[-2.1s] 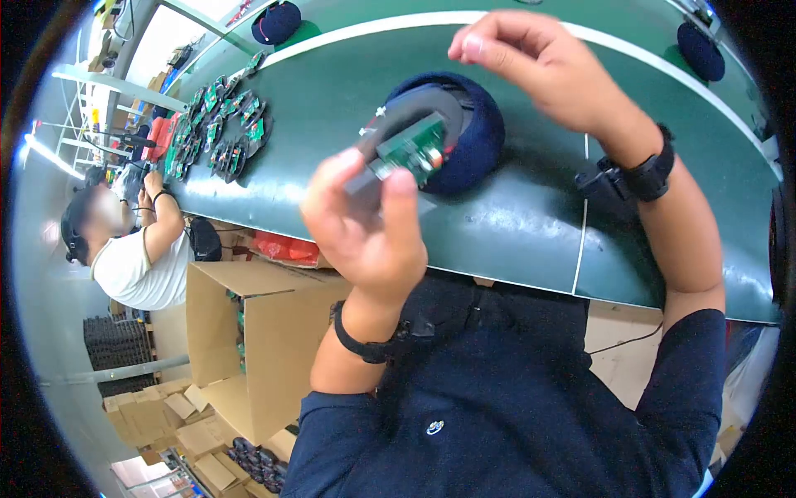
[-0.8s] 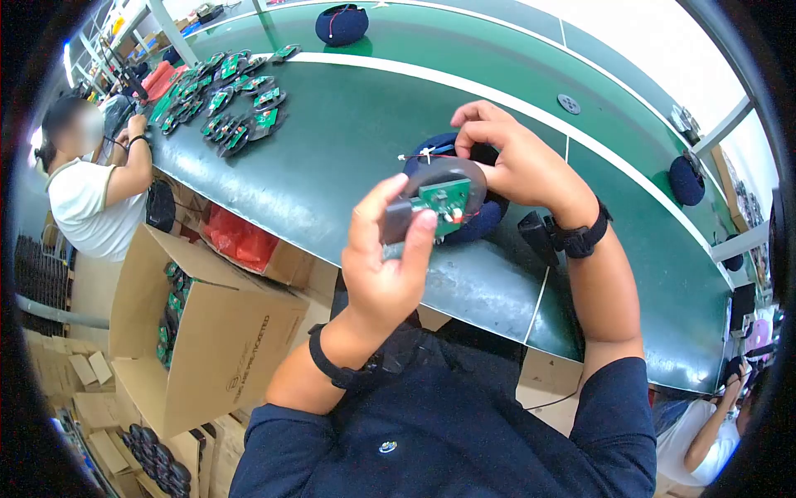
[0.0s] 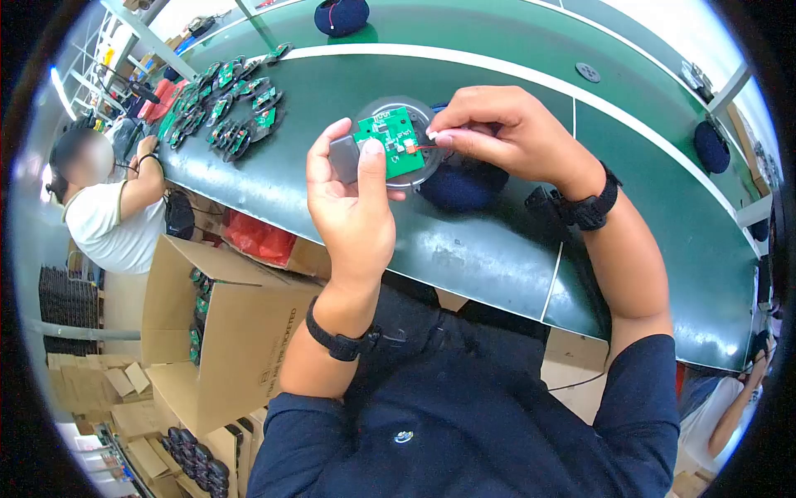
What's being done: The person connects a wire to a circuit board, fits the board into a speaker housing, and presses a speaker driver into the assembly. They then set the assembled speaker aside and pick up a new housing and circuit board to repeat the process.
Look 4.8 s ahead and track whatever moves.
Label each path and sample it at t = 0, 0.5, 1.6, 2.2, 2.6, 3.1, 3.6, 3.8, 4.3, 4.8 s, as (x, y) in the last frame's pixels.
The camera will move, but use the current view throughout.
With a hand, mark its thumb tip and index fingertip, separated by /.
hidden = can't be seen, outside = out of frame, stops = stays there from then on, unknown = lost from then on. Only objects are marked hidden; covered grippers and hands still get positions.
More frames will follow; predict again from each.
round black base with green circuit board: (392, 143) (410, 143) (405, 134) (419, 133) (420, 105) (453, 118) (451, 135) (458, 136) (454, 131) (461, 136)
round black rubber pad: hidden hidden hidden hidden hidden (448, 118) (447, 134) (454, 136) (453, 133) (465, 141)
left hand: (376, 145)/(350, 121) (392, 150)/(362, 119) (388, 140)/(356, 111) (405, 133)/(382, 100) (397, 120)/(385, 85) (436, 120)/(434, 89) (441, 117)/(428, 105) (446, 115)/(440, 106) (416, 94)/(425, 76) (456, 122)/(443, 108)
right hand: (447, 142)/(437, 138) (449, 148)/(451, 145) (442, 142)/(438, 141) (446, 146)/(452, 144) (471, 89)/(454, 72) (452, 162)/(449, 92) (453, 180)/(445, 111) (451, 179)/(448, 113) (459, 172)/(462, 104) (456, 175)/(462, 107)

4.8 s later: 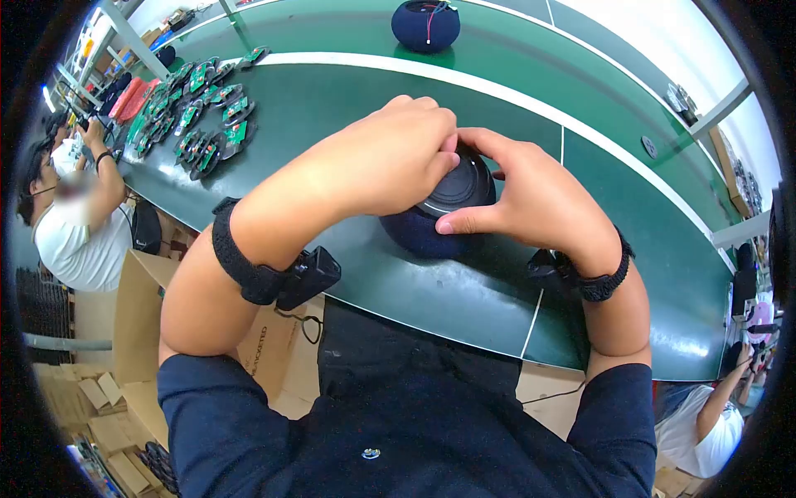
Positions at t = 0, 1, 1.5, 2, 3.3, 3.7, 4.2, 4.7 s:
navy fabric speaker housing: (435, 209) (435, 209) (435, 209) (443, 193) (615, 108) stops
round black base with green circuit board: (453, 179) (489, 194) (537, 174) (487, 187) (616, 87) stops
round black rubber pad: (453, 178) (361, 37) (377, 37) (372, 25) (415, 45) stops
navy fabric speaker housing: (425, 25) (425, 25) (425, 25) (425, 25) (497, 41) (455, 127) (422, 205) (430, 207)
left hand: (448, 162)/(434, 144) (362, 36)/(364, 31) (367, 42)/(370, 36) (361, 31)/(363, 28) (365, 37)/(357, 30) (374, 36)/(352, 29) (359, 105)/(338, 96) (197, 146)/(181, 151)
right hand: (446, 224)/(455, 145) (457, 222)/(469, 133) (440, 168)/(507, 88) (406, 229)/(447, 122) (493, 59)/(503, 32) (514, 150)/(497, 107) (439, 209)/(441, 185) (426, 212)/(426, 197)

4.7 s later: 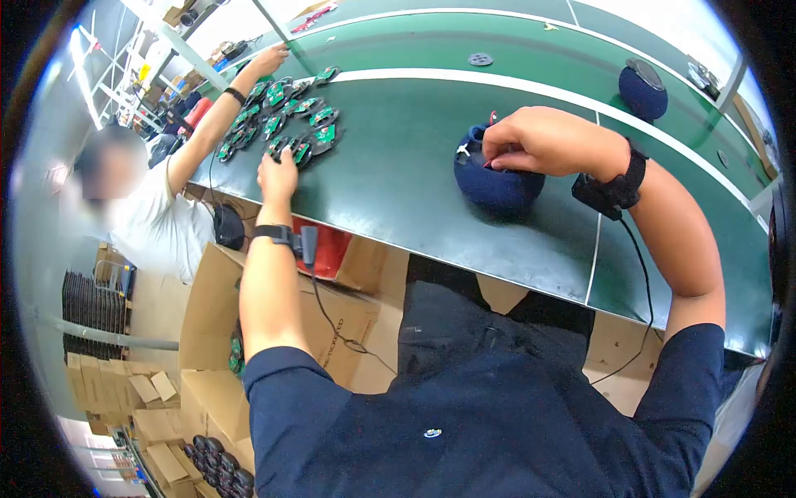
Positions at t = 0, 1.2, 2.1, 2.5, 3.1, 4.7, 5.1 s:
navy fabric speaker housing: (499, 171) (508, 186) stops
round black base with green circuit board: (286, 151) (446, 162) (489, 160) (498, 154) stops
left hand: (285, 147)/(268, 153) (420, 166)/(407, 149) (483, 170)/(444, 136) (497, 166)/(455, 126) (491, 155)/(459, 115) (493, 150)/(458, 112) (500, 155)/(461, 115)
right hand: (497, 168)/(496, 159) (519, 181)/(517, 177) (520, 185)/(516, 172) (525, 183)/(526, 170) (524, 176)/(525, 168) (524, 173)/(519, 167) (524, 175)/(525, 170)

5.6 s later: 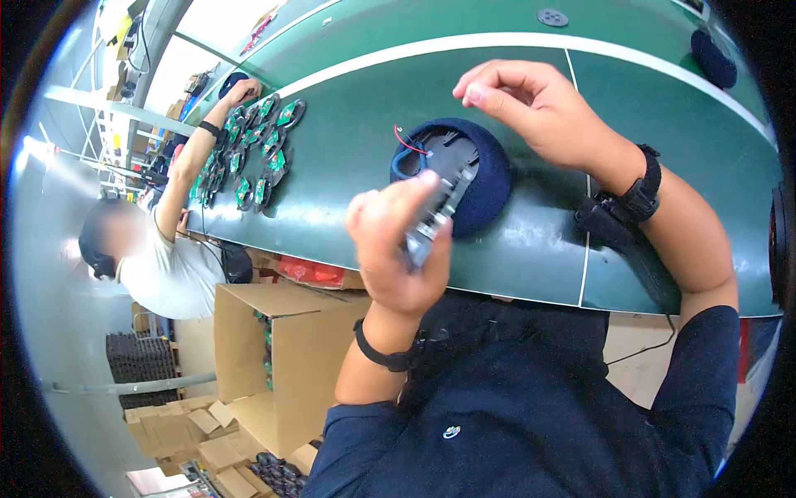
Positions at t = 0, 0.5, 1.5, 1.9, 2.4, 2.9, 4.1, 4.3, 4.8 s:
round black base with green circuit board: (435, 214) (386, 210) (374, 170) (382, 168) (386, 168) (379, 164) (397, 156) (412, 165) (441, 164)
left hand: (440, 215)/(410, 183) (418, 231)/(352, 202) (384, 180)/(329, 145) (381, 179)/(331, 146) (375, 174)/(331, 142) (372, 172)/(332, 138) (380, 160)/(367, 132) (408, 180)/(395, 148) (427, 184)/(405, 133)
right hand: (471, 102)/(462, 105) (403, 128)/(405, 134) (430, 167)/(425, 153) (426, 158)/(428, 154) (426, 163)/(428, 154) (429, 168)/(428, 160) (433, 89)/(434, 109) (441, 136)/(414, 118) (470, 197)/(442, 139)

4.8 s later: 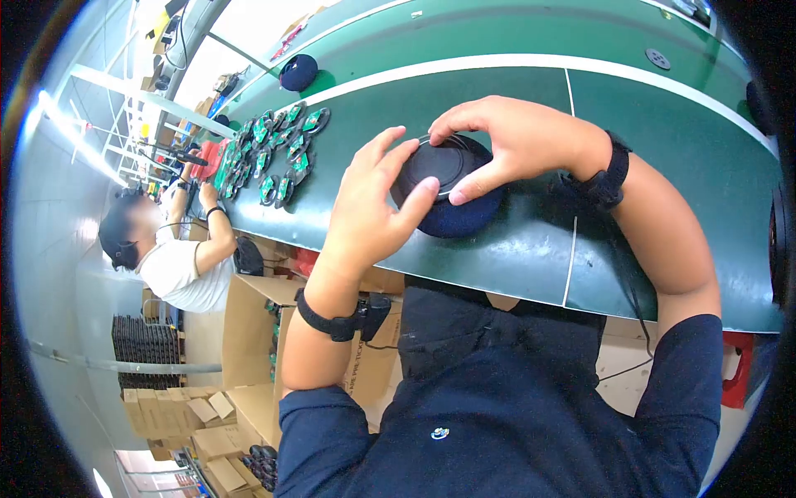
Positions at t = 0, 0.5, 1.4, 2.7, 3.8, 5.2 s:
navy fabric speaker housing: (453, 187) (453, 187) (438, 195) (509, 16) (568, 19) (568, 19)
round black base with green circuit board: (435, 167) (435, 183) (387, 172) outside outside outside
round black rubber pad: (435, 166) (441, 174) (353, 71) (477, 34) stops
navy fabric speaker housing: (298, 72) (298, 72) (298, 72) (298, 72) (357, 41) (430, 145)
left hand: (427, 186)/(411, 142) (433, 153)/(419, 145) (362, 71)/(359, 74) (428, 46)/(423, 40) (362, 45)/(348, 41) (288, 182)/(268, 180)
right hand: (462, 197)/(442, 148) (451, 212)/(447, 149) (443, 235)/(428, 145) (504, 21)/outside (476, 113)/(469, 126) (514, 59)/(511, 148)

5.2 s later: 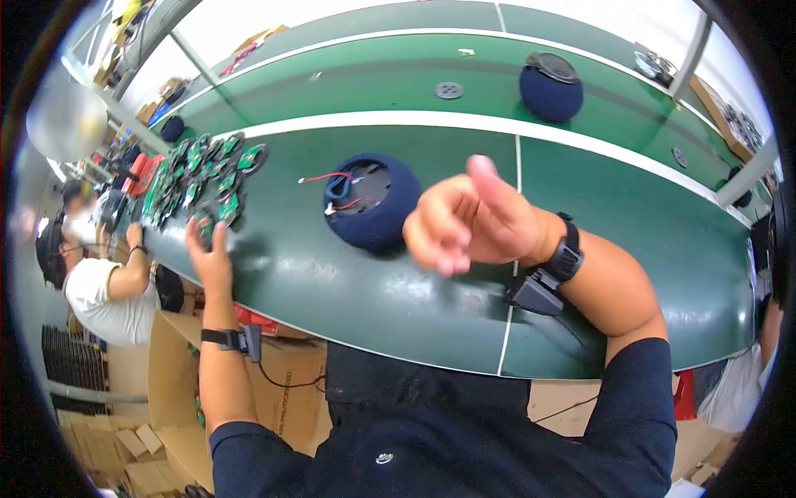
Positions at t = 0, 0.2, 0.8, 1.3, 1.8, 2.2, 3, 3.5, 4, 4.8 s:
round black base with green circuit board: (205, 228) (285, 219) (273, 201) (279, 207) (274, 220) (311, 230) (326, 229) (332, 226) (333, 227) (328, 225)
left hand: (217, 224)/(197, 218) (304, 239)/(256, 191) (283, 199)/(277, 194) (266, 209)/(266, 197) (254, 226)/(239, 203) (303, 232)/(279, 194) (315, 236)/(294, 201) (313, 234)/(290, 197) (315, 236)/(290, 199) (311, 227)/(293, 192)
right hand: (487, 151)/(465, 247) (419, 185)/(405, 186) (346, 209)/(349, 196) (382, 214)/(389, 204) (360, 226)/(360, 219) (363, 213)/(354, 211) (365, 234)/(363, 222) (358, 223)/(373, 217) (362, 234)/(387, 237) (362, 232)/(371, 225)

